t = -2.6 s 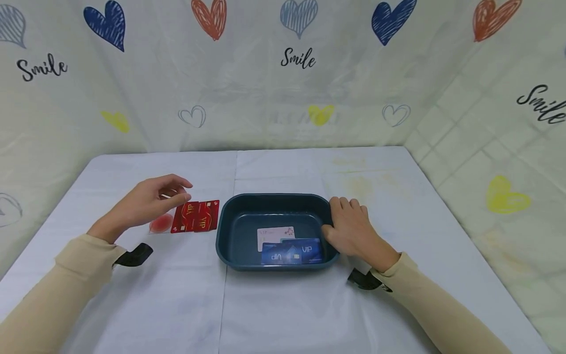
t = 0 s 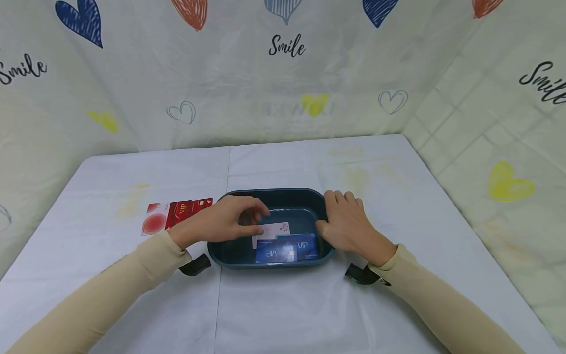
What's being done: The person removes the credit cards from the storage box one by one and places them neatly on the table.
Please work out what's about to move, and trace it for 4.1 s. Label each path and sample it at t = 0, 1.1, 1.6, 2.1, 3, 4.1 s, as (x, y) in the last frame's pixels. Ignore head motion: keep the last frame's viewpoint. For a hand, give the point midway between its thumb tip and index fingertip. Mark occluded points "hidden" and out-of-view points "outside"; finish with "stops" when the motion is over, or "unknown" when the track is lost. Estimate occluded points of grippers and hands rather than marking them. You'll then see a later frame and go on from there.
left hand: (272, 225) (285, 246) (288, 248) stops

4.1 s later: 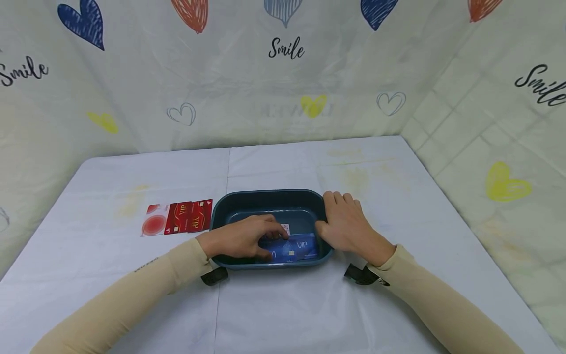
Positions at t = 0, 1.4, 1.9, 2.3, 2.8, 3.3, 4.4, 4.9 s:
blue VIP card: (277, 251) (272, 251) (270, 242) (267, 242) (259, 239) (250, 237) (229, 229) (222, 225)
left hand: (289, 250) (282, 241) (282, 233) (276, 231) (266, 230) (256, 228) (232, 220) (224, 216)

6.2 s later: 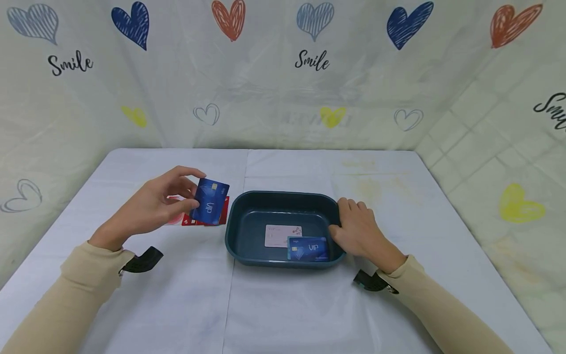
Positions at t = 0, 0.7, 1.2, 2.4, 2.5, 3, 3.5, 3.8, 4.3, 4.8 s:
blue VIP card: (210, 202) (186, 194) (179, 195) (158, 197) (156, 197) (150, 199) stops
left hand: (208, 191) (184, 185) (177, 187) (160, 190) (158, 191) (152, 193) (151, 197) stops

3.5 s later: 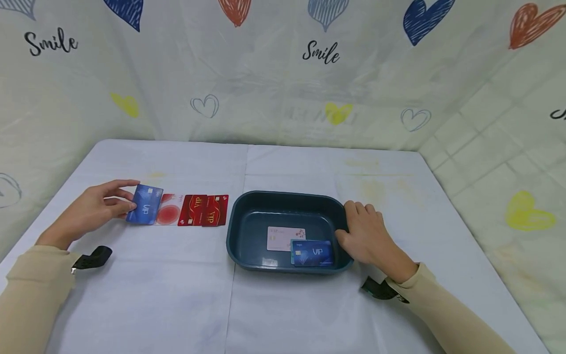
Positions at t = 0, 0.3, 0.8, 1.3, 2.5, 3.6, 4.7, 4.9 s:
blue VIP card: (144, 205) (143, 205) (143, 205) (144, 206) (162, 213) stops
left hand: (144, 194) (142, 195) (143, 197) (143, 199) (142, 192) (189, 181) (234, 184) (243, 186)

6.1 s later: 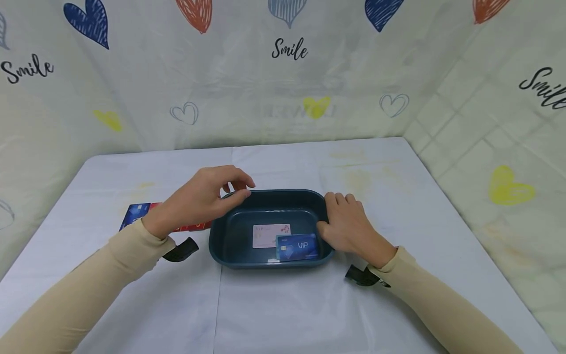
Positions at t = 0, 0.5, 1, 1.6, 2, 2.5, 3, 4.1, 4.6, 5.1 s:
left hand: (258, 192) (271, 193) (281, 197) (296, 204) (306, 207) (312, 208) (312, 212) (312, 241) stops

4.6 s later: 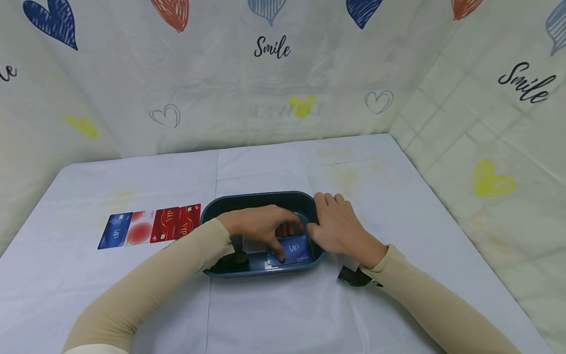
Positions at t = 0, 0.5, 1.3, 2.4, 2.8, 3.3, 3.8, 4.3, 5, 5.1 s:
blue VIP card: (288, 250) (288, 251) (288, 253) (288, 252) (286, 253) (286, 252) (285, 254) (280, 250) (272, 247) (272, 247)
left hand: (302, 245) (301, 245) (303, 250) (305, 244) (304, 241) (304, 239) (303, 240) (298, 235) (288, 231) (287, 230)

